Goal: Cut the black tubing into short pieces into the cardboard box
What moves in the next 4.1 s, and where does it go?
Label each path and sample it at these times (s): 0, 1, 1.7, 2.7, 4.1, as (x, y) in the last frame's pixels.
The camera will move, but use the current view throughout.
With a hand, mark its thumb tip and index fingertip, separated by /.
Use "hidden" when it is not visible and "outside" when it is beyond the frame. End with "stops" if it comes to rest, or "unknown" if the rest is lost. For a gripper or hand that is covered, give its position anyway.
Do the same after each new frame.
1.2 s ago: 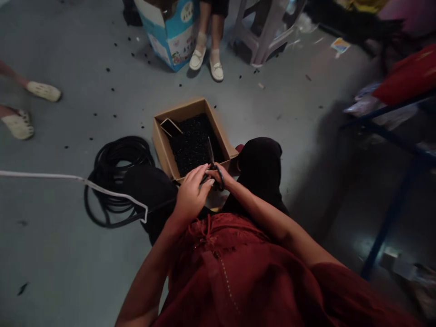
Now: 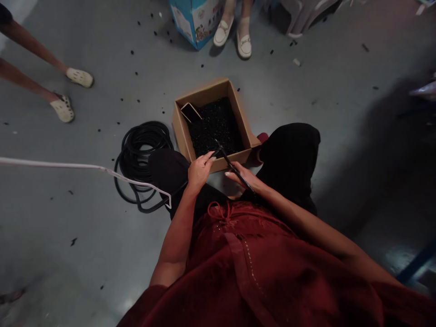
right hand: (224, 175)/(226, 166) (224, 160)/(226, 161) (228, 166)/(229, 164) (228, 168)/(231, 163) (221, 170)/(225, 164)

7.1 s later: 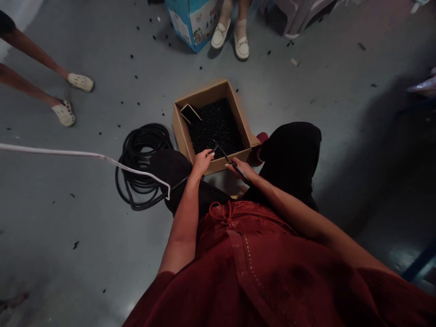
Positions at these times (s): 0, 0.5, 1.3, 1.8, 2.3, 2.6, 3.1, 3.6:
left hand: (213, 153)/(213, 150) (214, 155)/(215, 150) (217, 158)/(218, 152) (216, 159)/(219, 154) (217, 160)/(219, 155) (217, 158)/(219, 154) (217, 157)/(220, 161) (214, 157)/(216, 150)

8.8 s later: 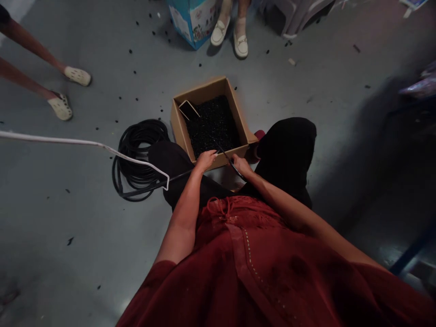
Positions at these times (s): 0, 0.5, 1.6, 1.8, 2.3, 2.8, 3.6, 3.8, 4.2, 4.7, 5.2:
left hand: (216, 155)/(218, 152) (214, 154)/(216, 149) (215, 153)/(218, 149) (216, 154)/(218, 150) (217, 157)/(219, 152) (212, 158)/(211, 158) (215, 158)/(214, 161) (215, 160)/(214, 162) (214, 156)/(214, 156) (215, 151)/(215, 147) (216, 151)/(216, 148)

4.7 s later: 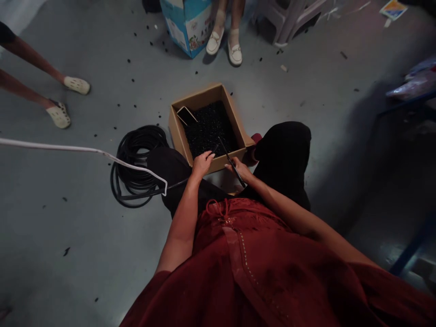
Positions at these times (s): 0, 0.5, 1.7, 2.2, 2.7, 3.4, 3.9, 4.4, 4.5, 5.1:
black-handled scissors: (230, 161) (228, 163) (228, 164) (228, 163) (228, 162) (228, 163) (228, 164) (223, 166) (221, 163) (234, 157)
long black tubing: (213, 151) (213, 154) (214, 156) (214, 156) (215, 156) (213, 155) (216, 163) (213, 165) (210, 162) (210, 154)
left hand: (213, 155)/(213, 151) (214, 156)/(214, 152) (214, 158)/(215, 154) (215, 158)/(215, 154) (215, 159)/(215, 155) (213, 158)/(214, 157) (221, 156)/(221, 163) (219, 155)/(219, 162) (218, 153)/(218, 159) (212, 159)/(212, 155)
right hand: (225, 166)/(228, 162) (223, 169)/(228, 163) (223, 172)/(228, 163) (223, 171)/(228, 163) (226, 168)/(229, 164) (226, 166)/(229, 167) (227, 155)/(220, 165) (223, 161)/(215, 171) (222, 165)/(215, 169) (229, 160)/(230, 158)

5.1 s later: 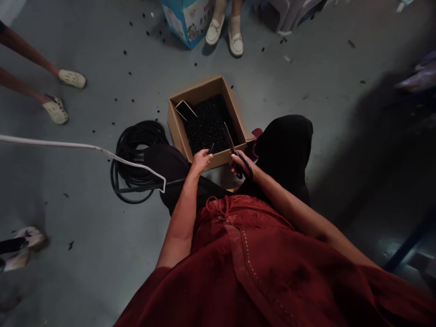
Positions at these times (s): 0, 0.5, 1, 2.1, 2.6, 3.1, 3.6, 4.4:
black-handled scissors: (234, 153) (228, 160) (229, 145) (214, 106) (210, 106) (208, 107) (210, 112) (221, 129)
long black tubing: (210, 150) (209, 150) hidden (192, 99) (190, 101) (195, 103) (197, 108) (209, 126)
right hand: (229, 156)/(230, 154) (223, 167)/(227, 161) (222, 151)/(226, 147) (208, 110)/(213, 111) (203, 110)/(207, 109) (203, 110)/(204, 114) (204, 115)/(208, 118) (218, 133)/(221, 132)

